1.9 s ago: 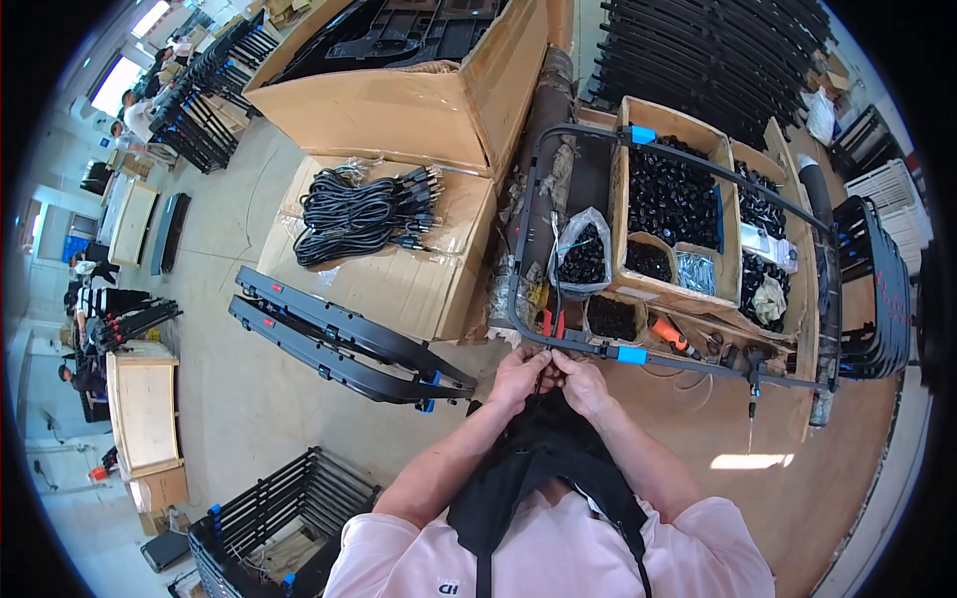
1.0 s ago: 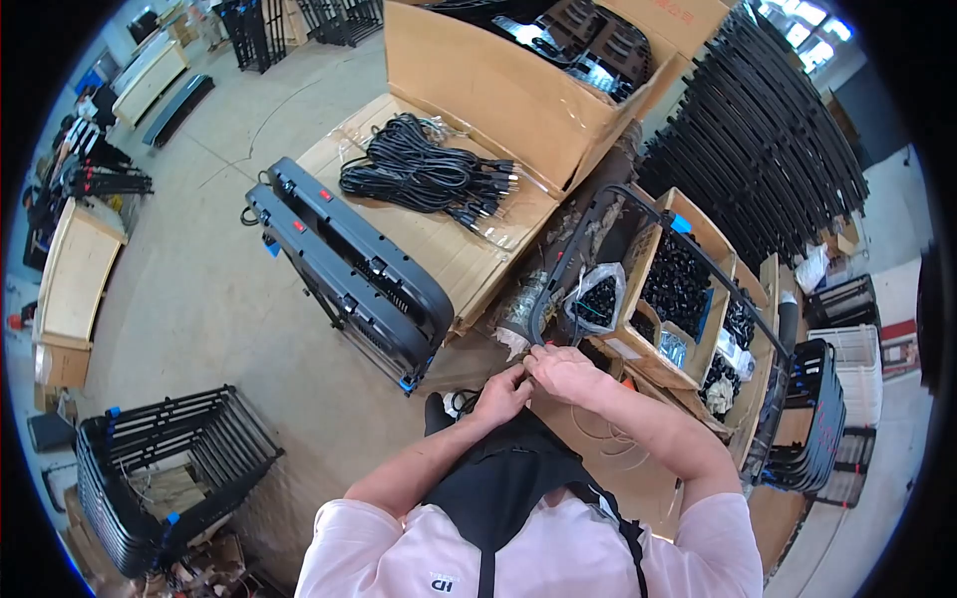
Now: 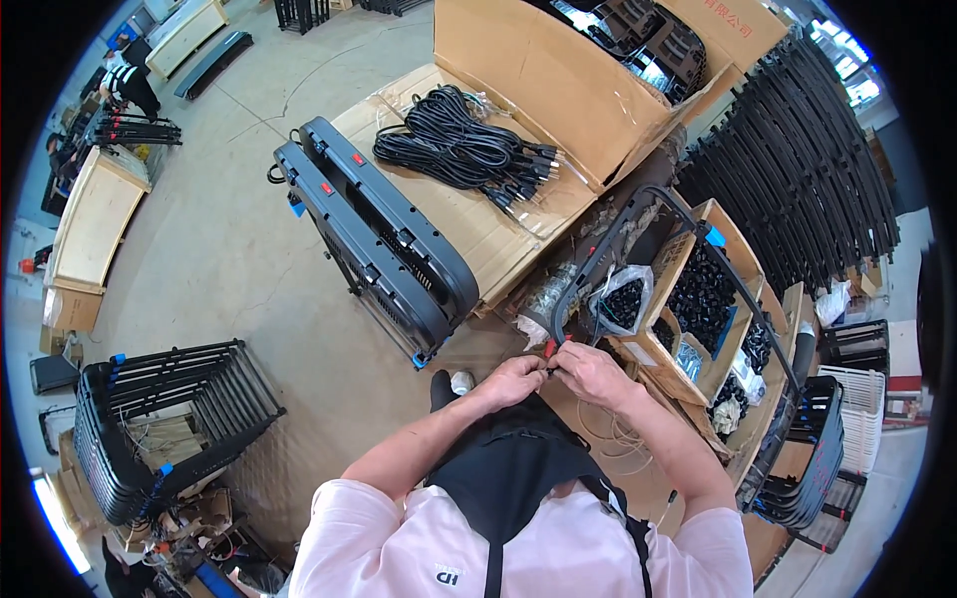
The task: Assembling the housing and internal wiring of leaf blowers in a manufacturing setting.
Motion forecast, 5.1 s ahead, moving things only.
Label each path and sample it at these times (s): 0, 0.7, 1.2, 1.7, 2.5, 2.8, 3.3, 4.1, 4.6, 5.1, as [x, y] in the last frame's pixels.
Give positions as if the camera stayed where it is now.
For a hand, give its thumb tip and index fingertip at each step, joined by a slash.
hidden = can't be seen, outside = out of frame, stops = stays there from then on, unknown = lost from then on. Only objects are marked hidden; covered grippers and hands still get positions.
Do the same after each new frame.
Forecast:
red-handled pliers: [550, 348] [550, 348] [560, 337] [553, 418] [548, 405] [553, 405] [553, 412] [560, 403] [556, 402] [563, 412]
black power cord: [549, 371] [544, 378] [542, 378] [544, 380] [516, 410] [523, 409] [533, 377] [523, 385] [521, 367] [538, 395]
left hand: [545, 375]/[544, 382] [538, 374]/[537, 379] [538, 380]/[538, 388] [545, 373]/[548, 383] [539, 366]/[537, 373] [543, 367]/[540, 371] [549, 353]/[543, 362] [592, 337]/[578, 329] stops
right hand: [564, 375]/[557, 365] [550, 397]/[551, 385] [543, 341]/[551, 349] [539, 433]/[547, 414] [533, 423]/[558, 395] [535, 425]/[564, 396] [525, 430]/[571, 398] [521, 408]/[565, 380] [520, 410]/[557, 378] [531, 425]/[535, 419]

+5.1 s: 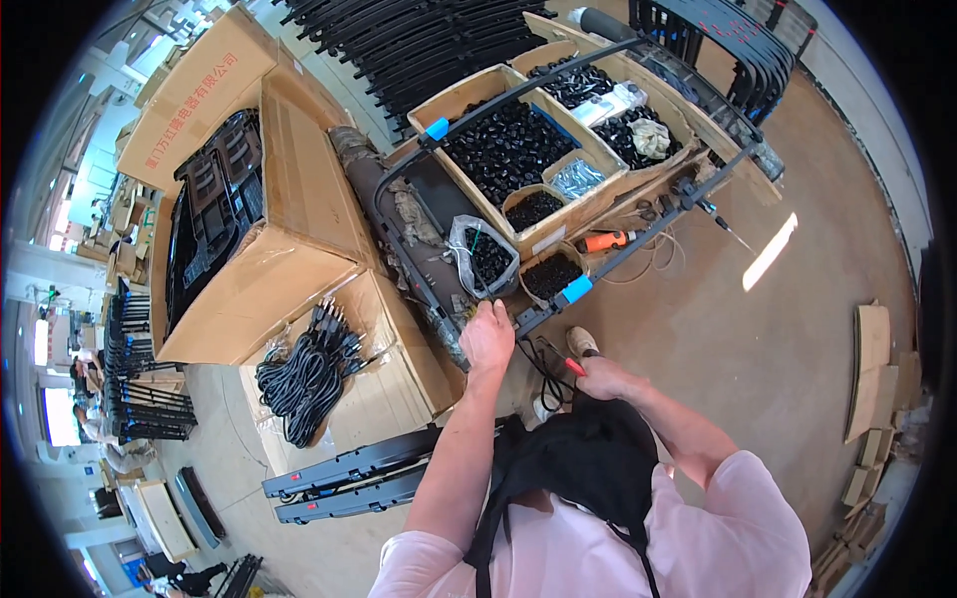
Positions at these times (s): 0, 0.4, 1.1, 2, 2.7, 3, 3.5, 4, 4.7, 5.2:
red-handled pliers: [568, 362] [522, 330] stops
black vented plastic housing cover: [221, 194] [221, 194] [232, 184] [340, 182] [442, 257] [442, 262] stops
orange pneumatic screwdriver: [606, 241] [606, 241] [606, 241] [606, 241] [606, 241] [606, 241] [606, 241] [606, 241] [650, 229] [700, 259]
left hand: [500, 303]/[492, 313] [491, 302]/[483, 302] [239, 223]/[231, 241] [436, 236]/[413, 222] [471, 335]/[447, 332] [473, 339]/[449, 332] [586, 341]/[590, 338] [564, 279]/[547, 266] [586, 286]/[571, 276] [571, 257]/[566, 264]
right hand: [580, 383]/[579, 372] [527, 349]/[533, 342] [569, 360]/[570, 353] [486, 178]/[466, 185] [458, 249]/[456, 236] [459, 252]/[458, 240] [580, 218]/[576, 223] [603, 254]/[600, 267] [653, 230]/[646, 236] [699, 267]/[689, 266]

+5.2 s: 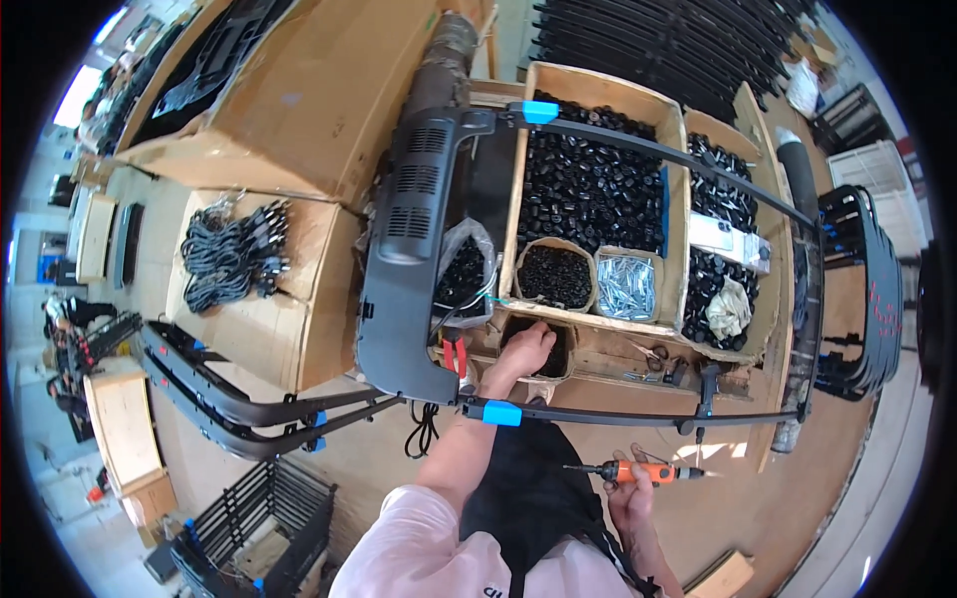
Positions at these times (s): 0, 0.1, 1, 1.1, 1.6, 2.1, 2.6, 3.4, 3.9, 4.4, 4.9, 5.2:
orange pneumatic screwdriver: [640, 472] [646, 480] [675, 527] [680, 509] [619, 488] [463, 411] [347, 285] [318, 212] [308, 223] [360, 314] [444, 474] [481, 506]
handful of small black screws: [544, 339] [550, 337] [524, 394] [520, 402] [496, 449] [458, 353] [422, 314] [435, 317] [440, 315] [431, 325] [467, 414] [483, 455]
left hand: [553, 334]/[545, 332] [555, 333]/[549, 330] [551, 361]/[558, 362] [545, 375]/[549, 379] [491, 419]/[507, 424] [440, 313]/[462, 316] [406, 277]/[427, 271] [425, 283]/[446, 280] [431, 281]/[451, 277] [417, 293]/[437, 293] [455, 376]/[479, 377] [467, 426]/[488, 428]
right hand: [637, 465]/[634, 448] [640, 473]/[643, 450] [660, 492]/[697, 429] [664, 473]/[701, 406] [607, 442]/[626, 377] [503, 380]/[519, 310] [423, 308]/[436, 236] [371, 237]/[379, 190] [361, 241]/[363, 208] [427, 327]/[441, 259] [493, 444]/[505, 392] [508, 457]/[518, 410]

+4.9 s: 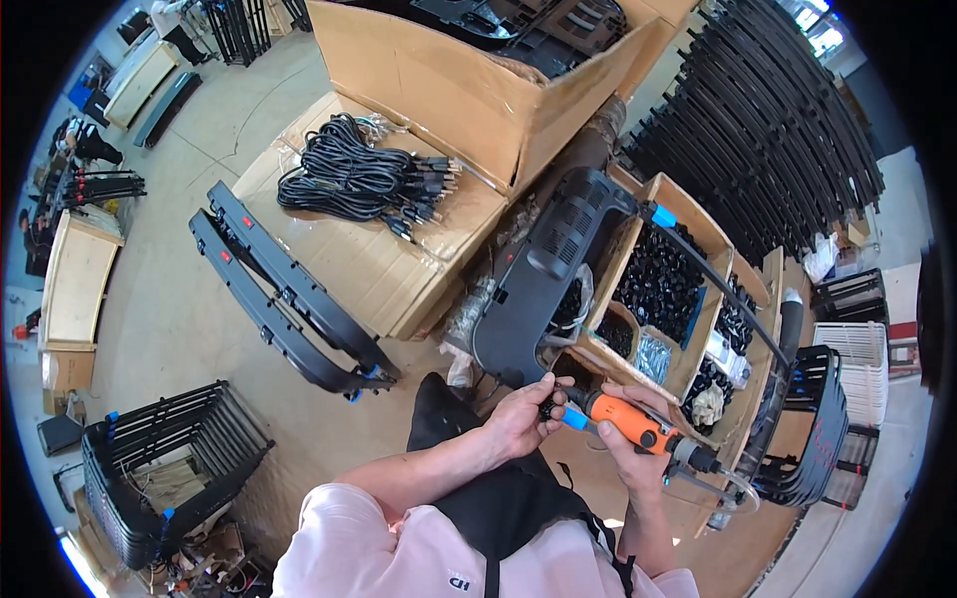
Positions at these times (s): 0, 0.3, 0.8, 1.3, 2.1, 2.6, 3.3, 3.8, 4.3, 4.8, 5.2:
orange pneumatic screwdriver: [632, 423] [634, 440] [597, 420] [581, 409] [589, 424] [573, 401] [542, 385] [558, 391] [570, 367] [547, 332] [535, 327]
handful of small black screws: [546, 410] [530, 451] [523, 446] [511, 435] [514, 411] [512, 410] [493, 416] [493, 398] [501, 368] [513, 371] [505, 381]
left hand: [549, 377]/[567, 384] [527, 422]/[544, 429] [528, 422]/[543, 422] [518, 407]/[525, 411] [512, 380]/[525, 386] [506, 382]/[523, 390] [492, 387]/[507, 389] [490, 365]/[502, 374] [495, 334]/[508, 341] [506, 341]/[523, 349] [516, 349]/[521, 363]
right hand: [603, 428]/[629, 392] [603, 442]/[627, 408] [569, 424]/[584, 393] [554, 419]/[561, 393] [557, 428]/[573, 392] [539, 407]/[550, 372] [515, 394]/[520, 369] [522, 398]/[531, 362] [535, 376]/[552, 332] [518, 340]/[532, 301] [504, 338]/[509, 310]

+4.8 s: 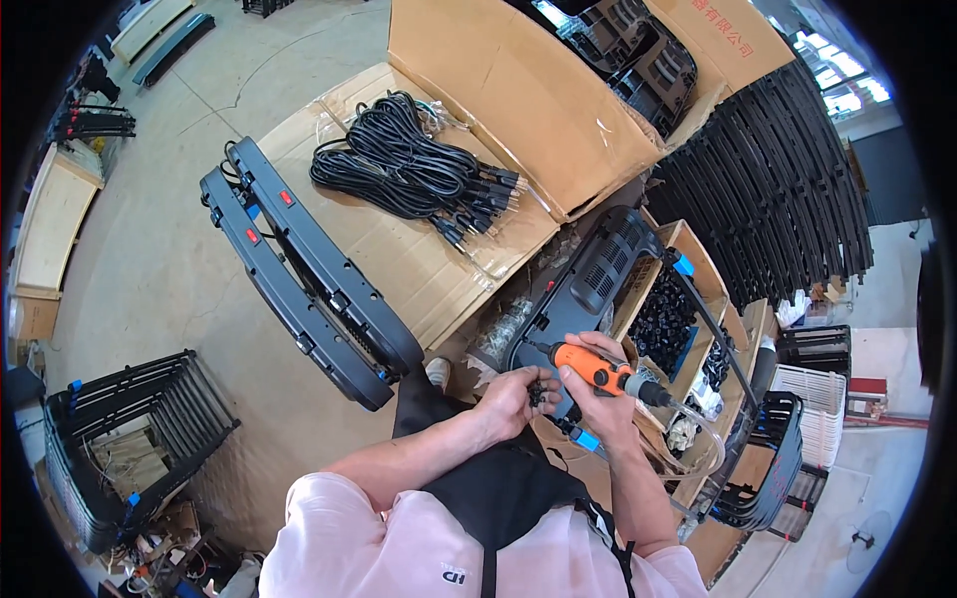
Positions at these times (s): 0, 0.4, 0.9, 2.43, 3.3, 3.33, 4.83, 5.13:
orange pneumatic screwdriver: [594, 369] [581, 362] [584, 356] [728, 304] [708, 250] [707, 249] [722, 242] [708, 229]
handful of small black screws: [537, 393] [533, 404] [532, 395] [648, 301] [648, 314] [648, 312] [649, 266] [650, 269]
left hand: [533, 364]/[550, 374] [547, 374]/[549, 388] [543, 368]/[549, 380] [654, 275]/[661, 282] [654, 291]/[661, 297] [653, 290]/[661, 296] [645, 236]/[655, 242] [641, 245]/[655, 250]
right hand: [565, 373]/[583, 338] [549, 368]/[558, 342] [555, 364]/[570, 328] [712, 303]/[723, 282] [693, 248]/[701, 233] [692, 247]/[700, 232] [705, 240]/[712, 222] [691, 225]/[698, 209]

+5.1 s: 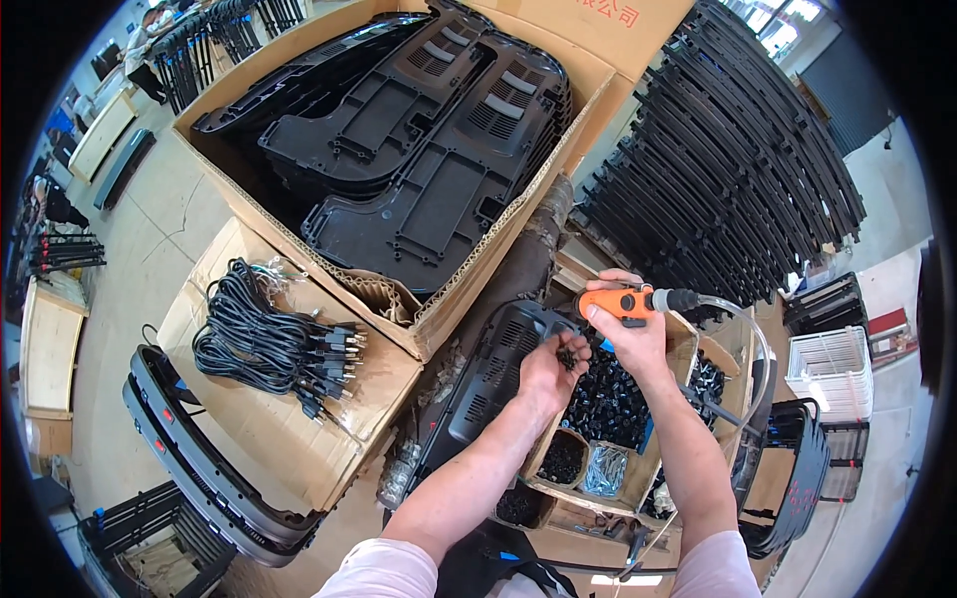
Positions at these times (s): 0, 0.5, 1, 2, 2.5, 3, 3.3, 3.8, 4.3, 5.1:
orange pneumatic screwdriver: [619, 303] [592, 288] [591, 290] [563, 315] [539, 304] [545, 315] [633, 398] [694, 553] [700, 527] [655, 429]
handful of small black screws: [567, 357] [563, 389] [549, 392] [526, 375] [548, 445] [529, 478] [502, 487] [514, 511] hidden hidden
left hand: [551, 331]/[569, 333] [560, 359]/[578, 359] [544, 356]/[558, 364] [512, 354]/[528, 354] [542, 425]/[555, 424] [527, 459]/[544, 456] [504, 467]/[518, 469] [526, 495]/[533, 504] [524, 489]/[519, 483] [569, 406]/[571, 399]
right hand: [591, 309]/[603, 277] [564, 303]/[569, 282] [563, 306]/[572, 277] [532, 329]/[543, 288] [512, 324]/[520, 298] [514, 329]/[525, 291] [599, 405]/[623, 364] [681, 548]/[705, 523] [693, 528]/[711, 505] [643, 425]/[653, 413]

